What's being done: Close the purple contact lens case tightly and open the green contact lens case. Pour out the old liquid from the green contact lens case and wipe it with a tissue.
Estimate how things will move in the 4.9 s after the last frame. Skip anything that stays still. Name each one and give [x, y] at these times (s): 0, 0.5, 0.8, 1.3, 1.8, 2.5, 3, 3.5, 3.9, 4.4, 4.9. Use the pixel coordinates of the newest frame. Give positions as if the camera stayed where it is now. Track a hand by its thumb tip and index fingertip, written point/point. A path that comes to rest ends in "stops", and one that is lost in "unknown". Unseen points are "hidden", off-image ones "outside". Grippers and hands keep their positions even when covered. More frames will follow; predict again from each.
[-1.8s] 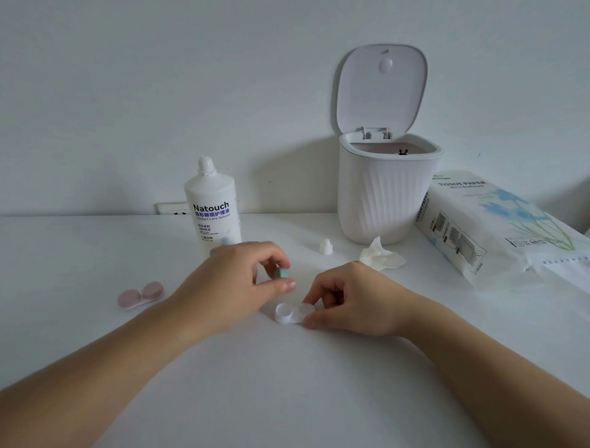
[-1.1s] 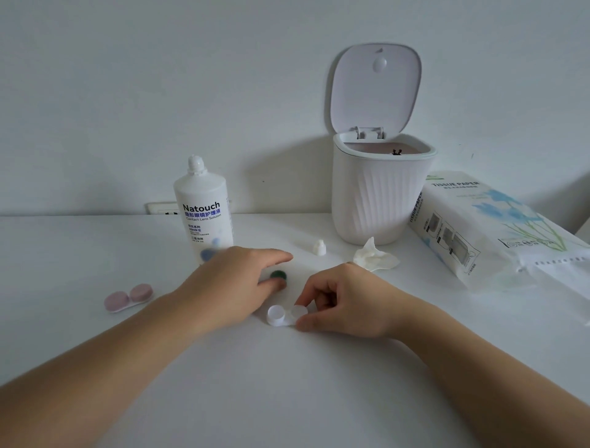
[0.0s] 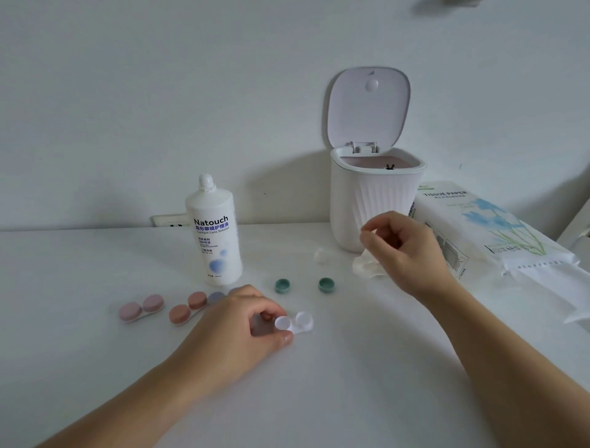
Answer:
white contact lens case base: [294, 323] [294, 321] [296, 294] [331, 173] [356, 154] [368, 149] [362, 146] [354, 141] [315, 270] [314, 274] [311, 272]
crumpled white tissue: [366, 265] [364, 262] [369, 261] [371, 265] [370, 265] [370, 266] [369, 266] [368, 264] [351, 256] [345, 262] [325, 279]
left hand: [291, 340]/[283, 333] [290, 332]/[285, 327] [296, 297]/[290, 289] [322, 177]/[321, 179] [354, 149]/[347, 145] [363, 133]/[372, 148] [358, 136]/[367, 154] [351, 149]/[349, 141] [313, 283]/[312, 261] [312, 286]/[311, 267] [309, 284]/[314, 259]
right hand: [364, 236]/[364, 237] [359, 264]/[373, 273] [364, 263]/[392, 271] [365, 262]/[371, 269] [365, 262]/[370, 268] [364, 260]/[369, 266] [364, 262]/[368, 267] [364, 259]/[373, 267] [345, 258]/[353, 267] [339, 259]/[325, 267] [323, 277]/[319, 289]

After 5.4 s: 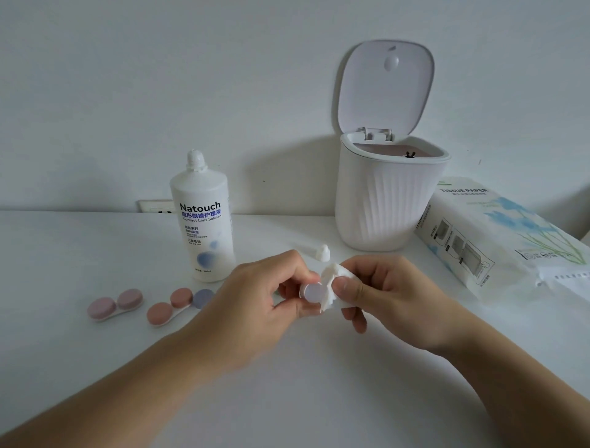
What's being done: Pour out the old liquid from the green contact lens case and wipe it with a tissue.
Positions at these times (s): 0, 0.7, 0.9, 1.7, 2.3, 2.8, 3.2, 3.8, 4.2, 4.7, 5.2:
white contact lens case base: [318, 293] [317, 277] [312, 270] [306, 283] [313, 297] [317, 281] [317, 292] [314, 287] [306, 267] [306, 261] [310, 271]
crumpled white tissue: [335, 285] [335, 277] [330, 276] [343, 262] [339, 296] [345, 293] [342, 294] [338, 295] [380, 257] hidden hidden
left hand: [317, 302]/[315, 288] [329, 286]/[316, 270] [317, 282]/[317, 259] [302, 281]/[330, 250] [322, 291]/[316, 268] [315, 290]/[322, 268] [320, 302]/[314, 286] [312, 292]/[308, 287] [303, 273]/[294, 270] [299, 266]/[296, 256] [308, 273]/[301, 268]
right hand: [332, 279]/[333, 300] [335, 268]/[325, 279] [335, 268]/[323, 270] [350, 248]/[333, 256] [326, 284]/[322, 295] [334, 283]/[331, 296] [333, 288]/[330, 304] [332, 291]/[333, 300] [382, 256]/[378, 267] [322, 270]/[315, 247] [317, 282]/[314, 269]

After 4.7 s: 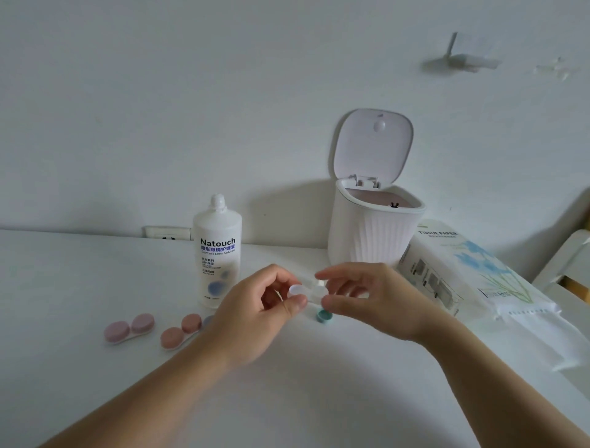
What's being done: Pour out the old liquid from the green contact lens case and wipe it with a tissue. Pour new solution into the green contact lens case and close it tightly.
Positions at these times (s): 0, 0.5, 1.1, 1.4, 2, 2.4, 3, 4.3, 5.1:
white contact lens case base: [308, 294] [311, 302] [319, 292] [318, 294] [312, 295] [307, 299] [307, 300] [303, 306] [301, 309]
Natouch lens solution bottle: [218, 253] [218, 253] [218, 253] [218, 255] [242, 244] [247, 262] [244, 264] stops
left hand: [303, 298]/[300, 289] [309, 304]/[303, 299] [220, 251]/[184, 204] [230, 269]/[216, 236] [248, 275]/[235, 231] [240, 289]/[245, 246] [233, 281]/[244, 242] [229, 276]/[248, 246] [228, 273]/[251, 246]
right hand: [322, 302]/[315, 281] [318, 312]/[314, 301] [324, 298]/[322, 296] [321, 298]/[320, 290] [314, 304]/[314, 284] [319, 311]/[310, 288] [318, 313]/[309, 290] [308, 314]/[307, 301] [307, 315]/[306, 304]

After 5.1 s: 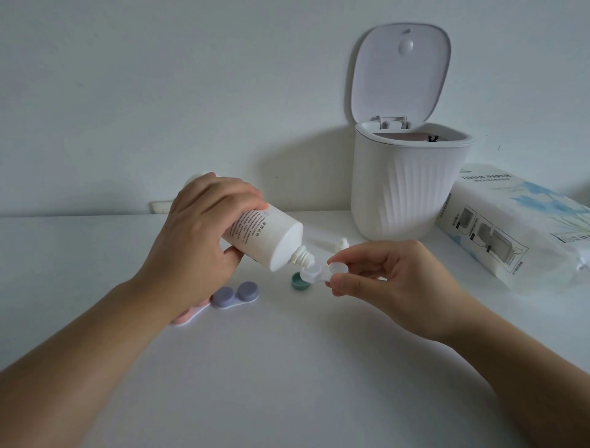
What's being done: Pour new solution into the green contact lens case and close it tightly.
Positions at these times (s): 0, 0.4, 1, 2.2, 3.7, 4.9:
white contact lens case base: [324, 272] [323, 272] [325, 269] [318, 315] [308, 315] [327, 280]
Natouch lens solution bottle: [255, 230] [255, 230] [257, 227] [250, 219] [253, 227] [258, 238]
left hand: [237, 240]/[258, 205] [236, 239]/[258, 206] [238, 240]/[256, 204] [251, 250]/[249, 197] [248, 254]/[252, 203] [244, 255]/[260, 211]
right hand: [332, 279]/[329, 266] [331, 278]/[328, 266] [333, 276]/[331, 264] [329, 320]/[324, 306] [315, 332]/[314, 315] [337, 292]/[332, 282]

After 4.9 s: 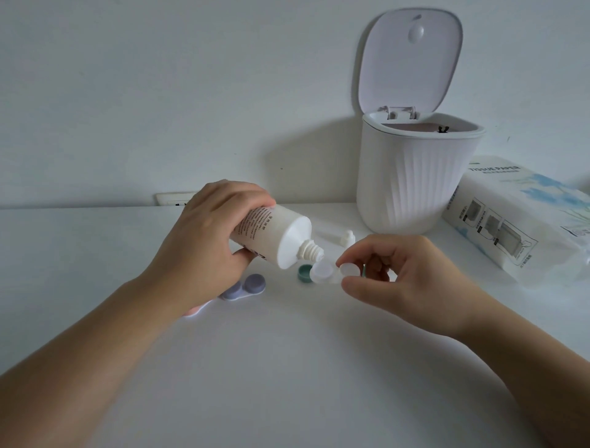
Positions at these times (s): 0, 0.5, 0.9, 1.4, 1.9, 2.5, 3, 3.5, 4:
Natouch lens solution bottle: [265, 231] [263, 228] [265, 228] [264, 226] [264, 226] [263, 227] [262, 227] [263, 226] [252, 203]
left hand: [251, 247]/[267, 203] [243, 242]/[264, 203] [243, 241]/[266, 206] [245, 240]/[266, 206] [244, 242]/[266, 205] [243, 243]/[264, 207] [237, 241]/[263, 206] [243, 242]/[265, 202] [258, 236]/[247, 187]

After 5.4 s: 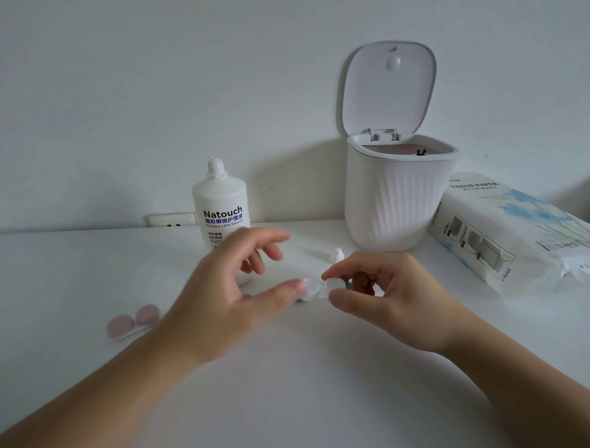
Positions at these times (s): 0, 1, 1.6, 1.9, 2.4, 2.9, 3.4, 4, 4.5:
white contact lens case base: [322, 288] [318, 301] [316, 301] [313, 300] [306, 293] [310, 300] [310, 299] [311, 292] [310, 290]
green lens case cap: [350, 289] [350, 289] [346, 273] [347, 259] [325, 286] [329, 299] [328, 298] [327, 291] [325, 287]
left hand: [299, 286]/[291, 242] [311, 315]/[311, 296] [309, 312]/[310, 293] [307, 312]/[308, 295] [306, 302]/[307, 285] [309, 310]/[312, 291] [310, 311]/[311, 291] [311, 302]/[310, 285] [310, 297]/[309, 282]
right hand: [332, 294]/[325, 282] [333, 300]/[341, 276] [338, 279]/[343, 278] [340, 269]/[341, 259] [330, 297]/[313, 265] [335, 306]/[313, 288] [317, 318]/[327, 295] [317, 311]/[328, 286] [320, 302]/[329, 280]

